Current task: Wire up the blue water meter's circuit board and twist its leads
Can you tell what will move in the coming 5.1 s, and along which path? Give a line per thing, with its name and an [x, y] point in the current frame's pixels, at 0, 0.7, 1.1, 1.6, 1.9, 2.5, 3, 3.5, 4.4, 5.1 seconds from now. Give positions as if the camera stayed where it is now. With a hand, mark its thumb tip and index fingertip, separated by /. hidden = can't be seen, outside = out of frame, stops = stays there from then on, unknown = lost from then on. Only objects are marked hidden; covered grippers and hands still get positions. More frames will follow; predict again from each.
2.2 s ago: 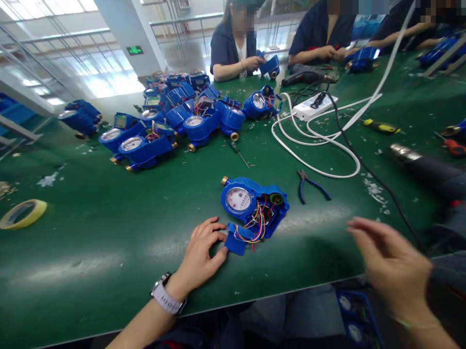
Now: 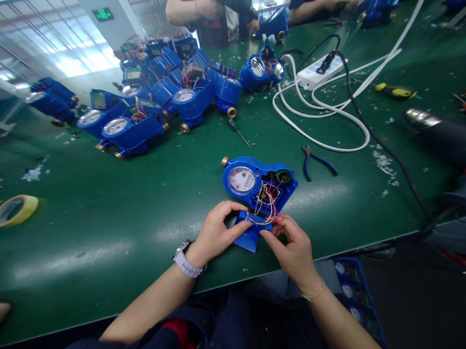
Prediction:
left hand: [250, 220]/[247, 212] [252, 218]/[246, 218] [248, 220]/[253, 215] [251, 215]/[252, 221] [246, 209]/[247, 216] [252, 220]/[252, 221] [252, 210]/[248, 213] [256, 210]/[249, 216] [257, 214]/[252, 221] [259, 230]/[257, 225]
right hand: [264, 229]/[267, 226] [266, 227]/[268, 225] [267, 228]/[267, 220] [269, 228]/[268, 222] [272, 227]/[270, 222] [271, 228]/[270, 220] [271, 227]/[269, 220] [271, 228]/[267, 219] [266, 231]/[263, 224] [300, 215]/[292, 213]

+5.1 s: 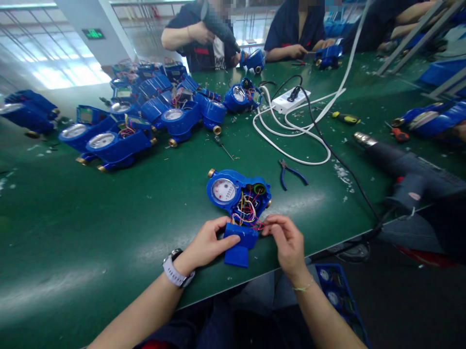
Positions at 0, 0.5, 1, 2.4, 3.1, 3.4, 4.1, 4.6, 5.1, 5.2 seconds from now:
blue-handled cutting pliers: [288, 172] [287, 170] [311, 214] [254, 239] stops
right hand: [276, 220]/[270, 219] [280, 180]/[294, 166] [317, 222]/[309, 212] [263, 253]/[258, 238] [266, 252]/[258, 238] [266, 251]/[259, 238] [266, 250]/[259, 235] [266, 249]/[258, 234] stops

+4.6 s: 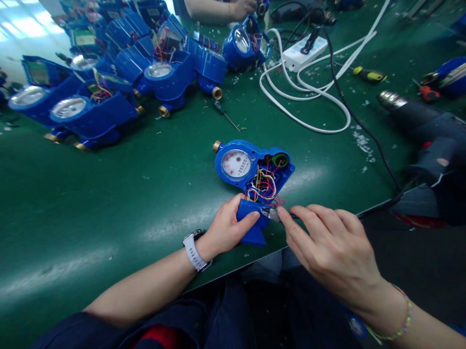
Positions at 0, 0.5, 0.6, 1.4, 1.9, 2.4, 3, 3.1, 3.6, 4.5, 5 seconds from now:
right hand: [289, 227]/[279, 212] [288, 223]/[278, 209] [289, 223]/[278, 210] [288, 222]/[276, 205] [289, 220]/[276, 204] [293, 221]/[277, 206] [290, 219]/[275, 203] [290, 219]/[275, 203] [291, 222]/[277, 204] [286, 227]/[270, 220] [286, 226]/[274, 231]

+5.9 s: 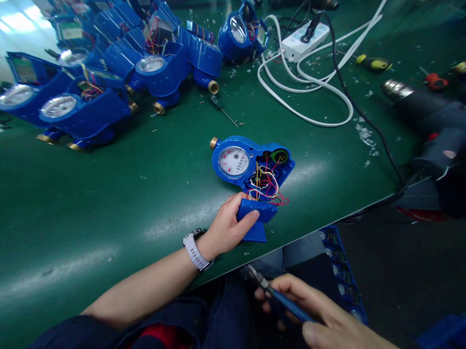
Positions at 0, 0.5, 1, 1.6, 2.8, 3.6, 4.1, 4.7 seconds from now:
blue-handled cutting pliers: [275, 294] [299, 239] [294, 228] [291, 222] [283, 225] [272, 212] [280, 214] [279, 216]
right hand: [300, 323]/[264, 292] [302, 249]/[294, 219] [302, 234]/[292, 216] [306, 229]/[289, 216] [295, 230]/[281, 214] [284, 217]/[269, 205] [288, 218]/[273, 204] [288, 219]/[273, 205]

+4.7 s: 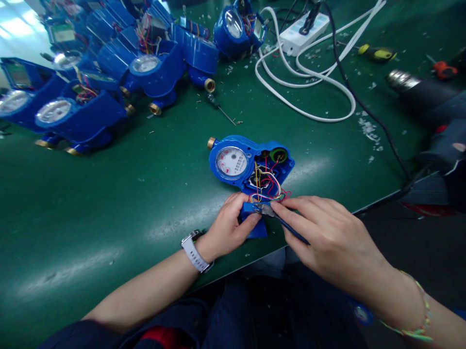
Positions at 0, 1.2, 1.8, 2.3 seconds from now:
blue-handled cutting pliers: [279, 217] [297, 236] [296, 231] [301, 234]
right hand: [288, 220]/[273, 206] [298, 235]/[291, 218] [298, 234]/[290, 217] [304, 235]/[295, 218]

